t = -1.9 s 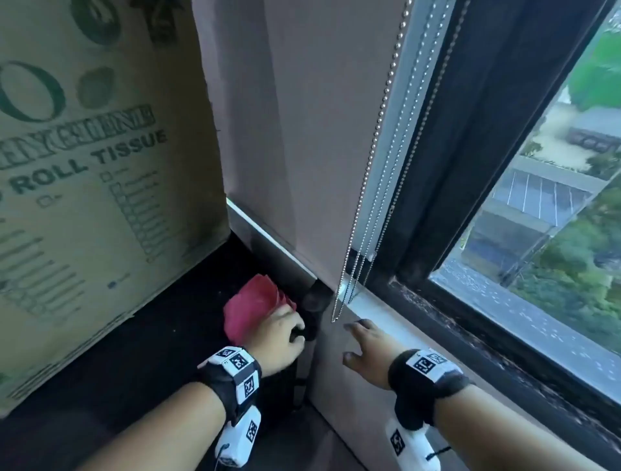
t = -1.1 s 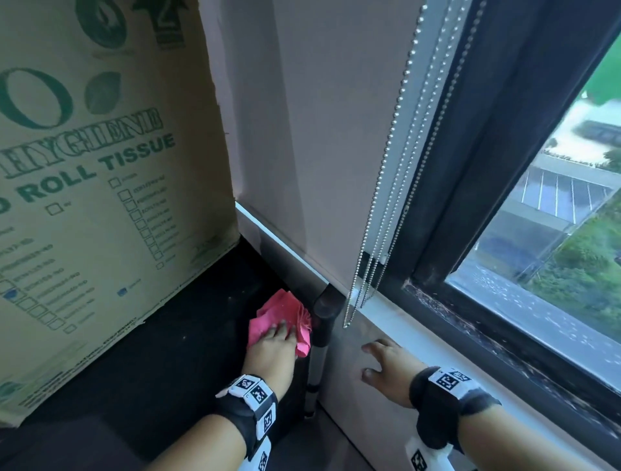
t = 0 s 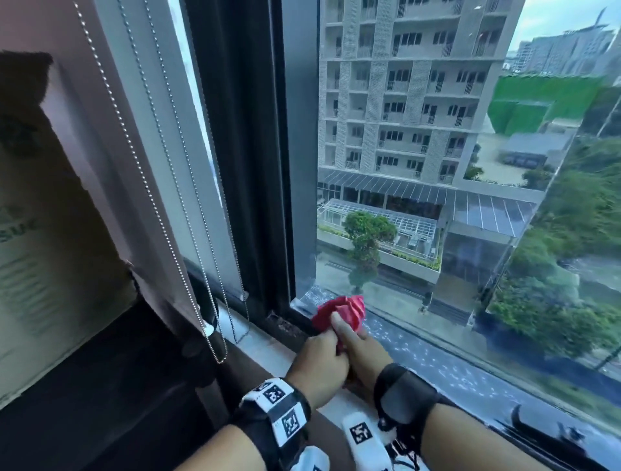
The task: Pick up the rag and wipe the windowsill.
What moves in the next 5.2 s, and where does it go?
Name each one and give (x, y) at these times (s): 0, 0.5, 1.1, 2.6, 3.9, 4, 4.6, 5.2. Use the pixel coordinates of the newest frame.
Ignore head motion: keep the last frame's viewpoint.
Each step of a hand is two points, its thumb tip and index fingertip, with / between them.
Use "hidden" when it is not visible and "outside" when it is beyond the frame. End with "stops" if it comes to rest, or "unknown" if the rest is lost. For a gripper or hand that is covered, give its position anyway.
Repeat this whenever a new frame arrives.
pink rag: (341, 313) (338, 292) (307, 295) (288, 309) (291, 306) (294, 313) (302, 318) (304, 328)
left hand: (345, 346)/(351, 338) (299, 326)/(311, 299) (294, 323)/(303, 330) (261, 337)/(276, 351) (252, 337)/(278, 323) (252, 347)/(283, 322) (273, 328)/(290, 294) (283, 315)/(296, 293)
right hand: (330, 315)/(325, 323) (350, 309)/(343, 279) (315, 307)/(308, 283) (304, 314)/(298, 292) (316, 314)/(296, 297) (314, 319)/(303, 296) (321, 324)/(303, 306) (324, 340)/(304, 322)

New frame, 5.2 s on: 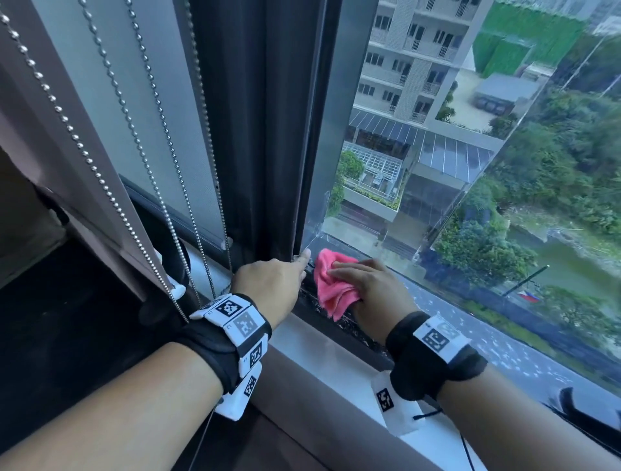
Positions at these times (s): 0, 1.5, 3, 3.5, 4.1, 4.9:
pink rag: (334, 283) (376, 304) (386, 337) (390, 332) (392, 353) (439, 330)
left hand: (302, 265)/(314, 243) (318, 286)/(338, 267) (333, 306)/(352, 301) (324, 302)/(347, 293) (320, 297)/(336, 289) (375, 318)/(397, 311)
right hand: (346, 292)/(325, 273) (386, 320)/(367, 292) (400, 346)/(376, 323) (402, 343)/(381, 320) (410, 360)/(386, 349) (446, 331)/(431, 318)

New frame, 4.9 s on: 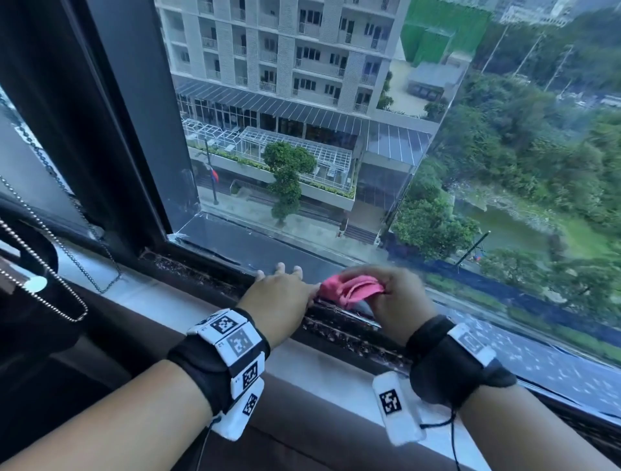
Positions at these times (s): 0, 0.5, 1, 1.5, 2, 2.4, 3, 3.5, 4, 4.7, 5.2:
pink rag: (348, 289) (354, 296) (351, 290) (345, 305) (364, 276) (365, 273) (357, 285) (382, 286) (408, 292) (415, 316) (396, 340)
left hand: (296, 291)/(319, 282) (298, 284)/(319, 279) (289, 283)/(308, 277) (288, 280)/(303, 274) (301, 291)/(328, 284) (298, 294)/(332, 283) (294, 298)/(324, 284) (338, 324)/(365, 287) (335, 318)/(368, 286) (344, 314)/(370, 283) (331, 313)/(362, 285)
right hand: (356, 290)/(339, 279) (370, 301)/(348, 294) (358, 292)/(343, 285) (350, 305)/(346, 301) (367, 285)/(363, 284) (383, 276)/(363, 275) (376, 279)/(365, 277) (406, 287)/(399, 298) (423, 304)/(421, 314) (428, 328)/(410, 325) (406, 347)/(386, 335)

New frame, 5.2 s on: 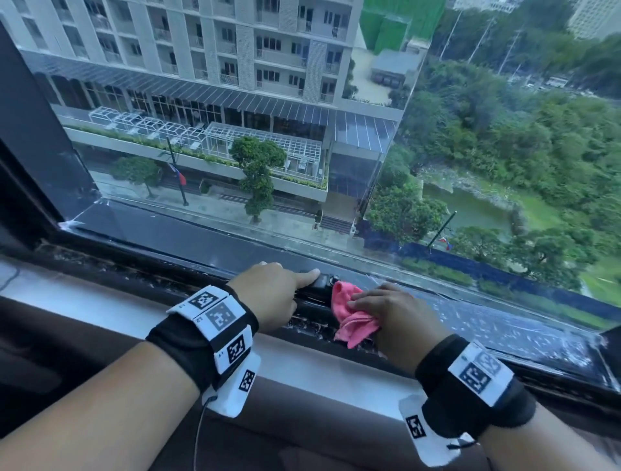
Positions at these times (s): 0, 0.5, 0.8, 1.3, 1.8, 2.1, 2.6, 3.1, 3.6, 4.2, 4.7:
pink rag: (353, 314) (365, 295) (380, 287) (270, 300) (332, 303) (391, 253) (400, 283) (411, 296) (429, 296) (443, 299) (455, 313)
left hand: (292, 296)/(321, 266) (283, 292)/(319, 262) (278, 284)/(320, 261) (252, 280)/(272, 232) (265, 274)/(286, 233) (317, 277)/(339, 245) (331, 304)/(361, 272) (343, 312)/(371, 277) (356, 306)/(383, 277) (358, 302)/(383, 281) (368, 308)/(405, 290)
right hand: (363, 319)/(344, 310) (383, 314)/(361, 292) (392, 298)/(373, 281) (265, 320)/(267, 287) (328, 316)/(325, 299) (402, 260)/(383, 242) (419, 296)/(390, 268) (425, 300)/(401, 282) (451, 310)/(420, 281) (466, 313)/(434, 285) (474, 321)/(448, 297)

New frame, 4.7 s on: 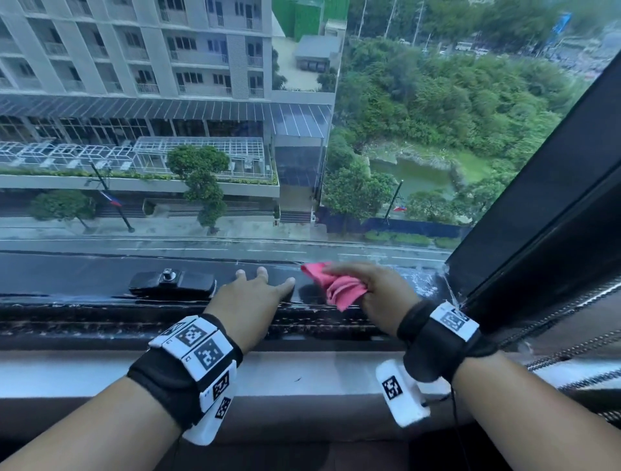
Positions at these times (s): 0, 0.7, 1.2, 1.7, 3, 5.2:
pink rag: (335, 285) (364, 296) (374, 314) (372, 320) (364, 323) (393, 312)
left hand: (253, 302)/(289, 274) (276, 299)/(330, 285) (269, 311)/(326, 288) (288, 332)/(335, 291) (276, 320)/(327, 291) (284, 299)/(351, 291)
right hand: (354, 288)/(324, 272) (387, 307)/(351, 274) (396, 326)/(361, 297) (403, 337)/(368, 299) (388, 334)/(361, 305) (395, 328)/(386, 307)

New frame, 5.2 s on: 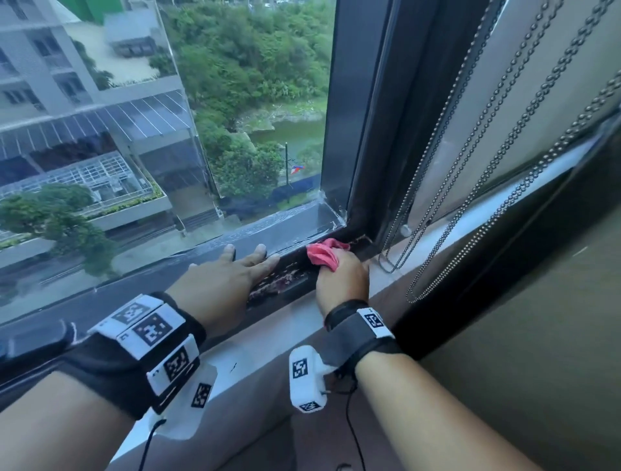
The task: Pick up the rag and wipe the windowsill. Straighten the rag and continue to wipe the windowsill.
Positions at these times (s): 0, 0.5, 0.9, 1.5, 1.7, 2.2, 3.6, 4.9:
pink rag: (325, 253) (288, 295) (265, 290) (261, 284) (262, 284) (284, 290) (321, 306) (341, 269)
left hand: (229, 290)/(284, 253) (254, 315)/(278, 272) (222, 290)/(217, 281) (219, 298)/(217, 283) (239, 256)/(248, 255) (273, 279)/(270, 281) (318, 306)/(306, 292) (299, 276)/(320, 265)
right hand: (331, 265)/(318, 253) (290, 294)/(271, 277) (287, 267)/(281, 251) (292, 263)/(292, 253) (294, 267)/(292, 262) (325, 278)/(329, 249) (317, 307)/(325, 284) (340, 280)/(332, 273)

